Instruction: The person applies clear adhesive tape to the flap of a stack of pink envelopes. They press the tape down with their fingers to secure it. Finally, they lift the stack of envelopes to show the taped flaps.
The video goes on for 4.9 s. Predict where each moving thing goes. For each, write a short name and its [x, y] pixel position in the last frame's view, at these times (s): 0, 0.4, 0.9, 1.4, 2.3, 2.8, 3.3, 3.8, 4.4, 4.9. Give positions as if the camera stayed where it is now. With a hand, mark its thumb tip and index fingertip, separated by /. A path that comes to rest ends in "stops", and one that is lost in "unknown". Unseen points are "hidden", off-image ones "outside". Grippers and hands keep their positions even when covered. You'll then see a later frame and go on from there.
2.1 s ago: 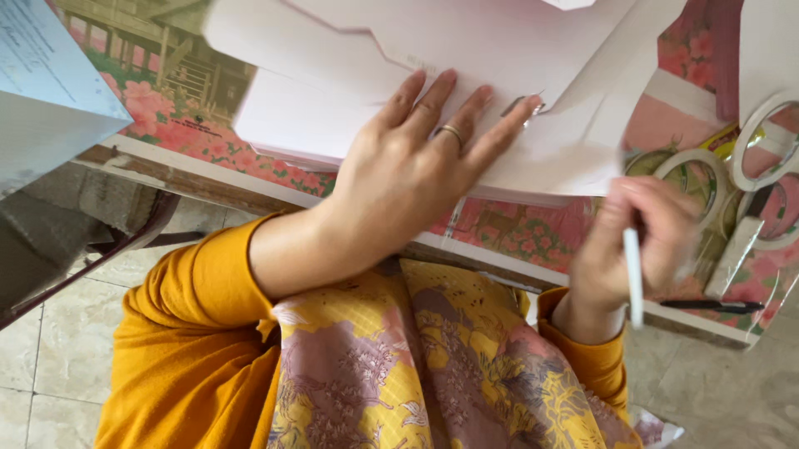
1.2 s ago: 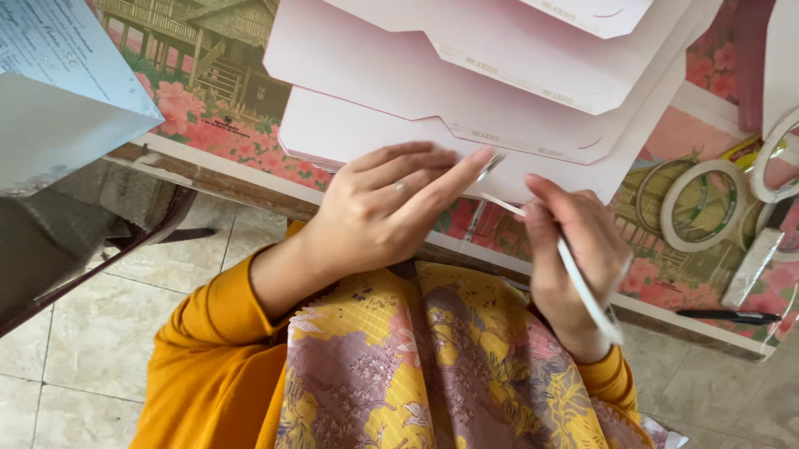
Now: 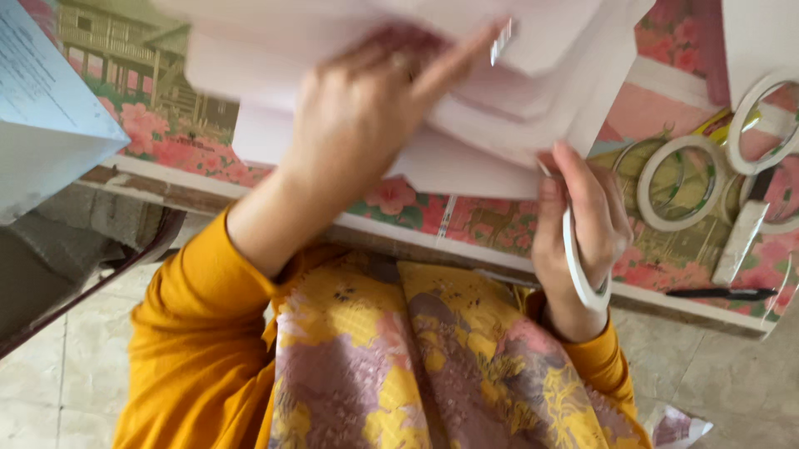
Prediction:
white adhesive tape roll: [586, 259] [628, 270] [532, 275] [594, 274] [605, 252] [542, 273] [595, 270] [641, 275] [638, 274] [604, 255]
stack of pink envelopes: [412, 87] [425, 85] [392, 85] [406, 93] [423, 86] [400, 89] [414, 93] [425, 72] [429, 67] [423, 75]
left hand: [403, 80]/[501, 24] [521, 208]/[540, 155] [360, 180]/[407, 150] [396, 200]/[431, 173] [466, 149]/[517, 105] [389, 176]/[426, 143] [394, 195]/[424, 174] [489, 140]/[545, 95] [454, 118]/[518, 72] [531, 220]/[521, 128]
right hand: [550, 178]/[562, 149] [592, 191]/[602, 166] [469, 193]/[468, 167] [552, 187]/[560, 177] [555, 182]/[572, 133] [483, 187]/[477, 167] [552, 185]/[565, 178] [617, 192]/[638, 185] [626, 184]/[623, 155] [567, 170]/[575, 137]

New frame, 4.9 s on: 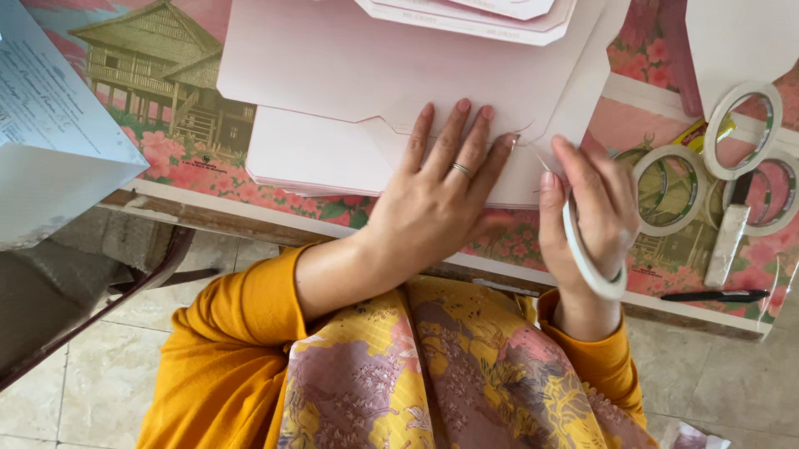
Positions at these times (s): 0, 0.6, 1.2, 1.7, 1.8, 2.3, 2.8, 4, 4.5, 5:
white adhesive tape roll: [592, 249] [511, 262] [608, 262] [589, 252] [610, 255] [593, 232] [578, 275] [612, 270] [587, 252] [590, 232]
stack of pink envelopes: [418, 94] [395, 96] [415, 104] [419, 94] [423, 95] [416, 102] [418, 101] [419, 102] [420, 96] [425, 96]
left hand: [524, 222]/[509, 137] [395, 211]/[421, 187] [525, 215]/[572, 197] [453, 111]/[491, 77] [486, 182]/[522, 148] [415, 67]/[480, 10] [519, 189]/[542, 145] [540, 217]/[589, 206] [414, 88]/[463, 43] [377, 61]/[422, 1]
right hand: [552, 173]/[558, 143] [453, 184]/[445, 167] [550, 190]/[543, 182] [542, 177]/[543, 141] [558, 182]/[568, 144] [545, 149]/[540, 127] [538, 191]/[535, 189] [551, 183]/[552, 183] [536, 175]/[529, 149] [531, 156]/[529, 125]

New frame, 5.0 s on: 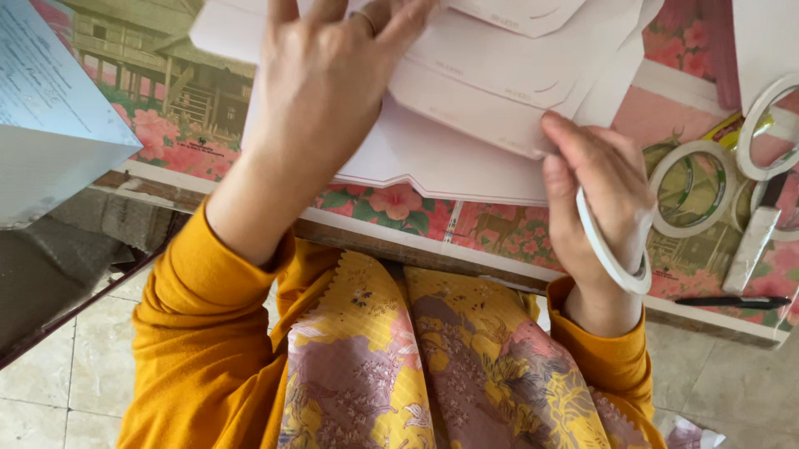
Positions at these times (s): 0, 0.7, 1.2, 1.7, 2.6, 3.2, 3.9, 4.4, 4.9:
white adhesive tape roll: [612, 243] [563, 279] [609, 271] [655, 280] [621, 251] [520, 263] [627, 264] [602, 248] [576, 307]
stack of pink envelopes: [437, 87] [412, 92] [411, 91] [436, 93] [425, 89] [403, 86] [422, 99] [436, 88] [420, 96]
left hand: [386, 47]/outside [418, 171]/[445, 131] [379, 190]/[416, 166] [537, 178]/[592, 152] [520, 203]/[542, 135] [368, 190]/[400, 161] [528, 221]/[573, 195] [440, 51]/outside [504, 213]/[523, 153]
right hand: [551, 158]/[551, 122] [503, 197]/[496, 182] [565, 183]/[573, 172] [608, 188]/[629, 182] [573, 173]/[573, 138] [462, 184]/[457, 164] [558, 180]/[551, 180] [559, 158]/[552, 137] [525, 231]/[518, 215]

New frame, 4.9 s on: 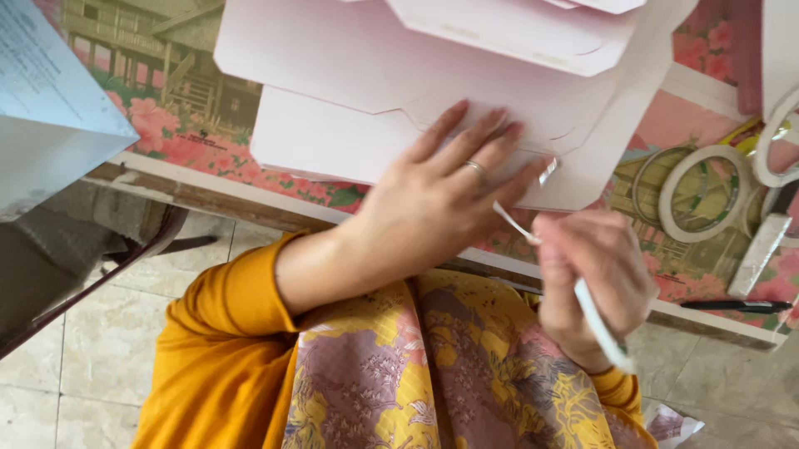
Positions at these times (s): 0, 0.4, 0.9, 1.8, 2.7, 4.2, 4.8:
white adhesive tape roll: [603, 324] [557, 282] [640, 283] [598, 298] [618, 284] [658, 269] [549, 281]
stack of pink envelopes: [443, 94] [445, 88] [450, 93] [440, 90] [459, 91] [456, 93] [435, 87]
left hand: [524, 220]/[551, 160] [420, 216]/[459, 190] [553, 233]/[605, 209] [540, 223]/[577, 151] [440, 197]/[473, 177] [548, 221]/[564, 134] [391, 206]/[423, 181]
right hand: [551, 242]/[544, 225] [490, 195]/[486, 177] [574, 195]/[574, 191] [560, 204]/[558, 198] [579, 191]/[580, 191] [612, 188]/[610, 165] [486, 192]/[478, 170]

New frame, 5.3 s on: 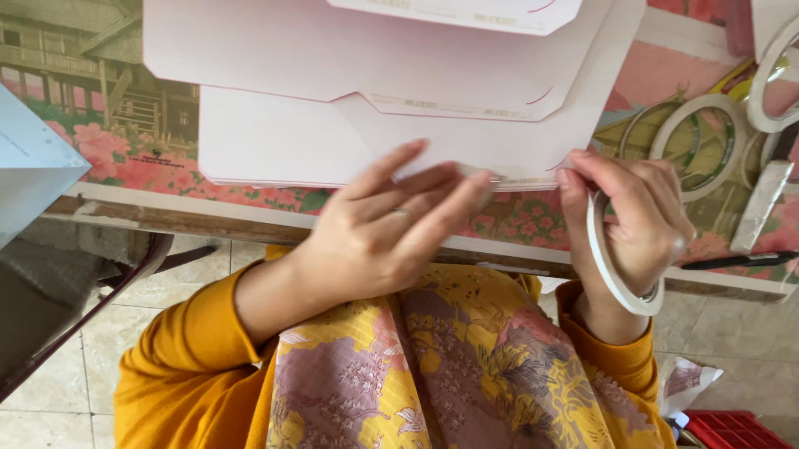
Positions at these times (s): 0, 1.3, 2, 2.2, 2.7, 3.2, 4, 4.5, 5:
white adhesive tape roll: [623, 256] [577, 284] [614, 254] [612, 254] [605, 243] [624, 289] [608, 278] [611, 261] [612, 264]
stack of pink envelopes: [399, 87] [390, 84] [401, 87] [395, 87] [406, 98] [411, 85] [384, 89] [403, 91] [421, 93]
left hand: [429, 208]/[483, 176] [420, 172]/[456, 128] [408, 193]/[429, 171] [520, 223]/[567, 188] [409, 45]/[491, 1] [539, 192]/[577, 158] [364, 207]/[408, 173] [351, 167]/[381, 121] [415, 72]/[444, 7]
right hand: [568, 163]/[576, 157] [523, 196]/[512, 180] [564, 163]/[573, 156] [566, 172]/[560, 161] [567, 144]/[562, 122] [582, 186]/[588, 187] [550, 180]/[556, 163] [547, 171]/[555, 173] [553, 172]/[556, 172]

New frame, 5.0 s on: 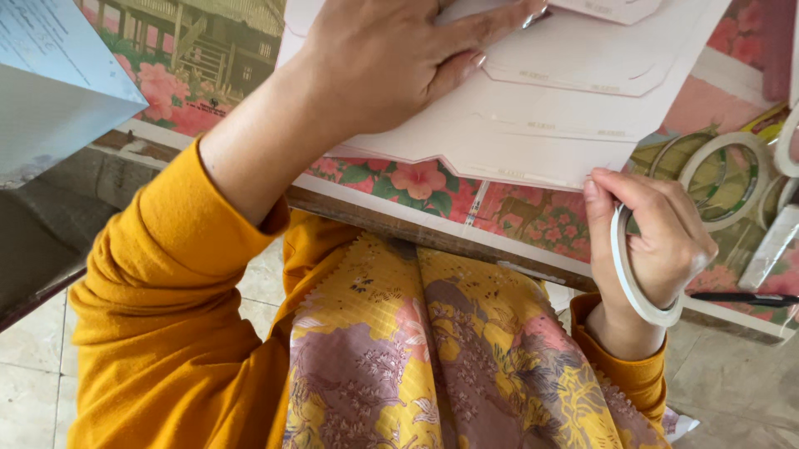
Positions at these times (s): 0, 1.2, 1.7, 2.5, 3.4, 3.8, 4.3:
white adhesive tape roll: [643, 267] [649, 242] [603, 264] [584, 274] [577, 259] [635, 259] [672, 273]
stack of pink envelopes: [487, 81] [470, 64] [458, 71] [454, 61] [455, 67] [475, 66] [468, 68]
left hand: [487, 60]/[531, 1] [489, 107]/[549, 58] [503, 176]/[529, 112] [492, 138]/[532, 82] [429, 188]/[463, 157] [429, 167]/[464, 144] [518, 97]/[622, 81]
right hand: [596, 175]/[599, 175] [581, 180]/[590, 136] [562, 175]/[565, 163] [536, 177]/[525, 162] [513, 167]/[496, 146] [595, 169]/[603, 164] [665, 194]/[686, 182]

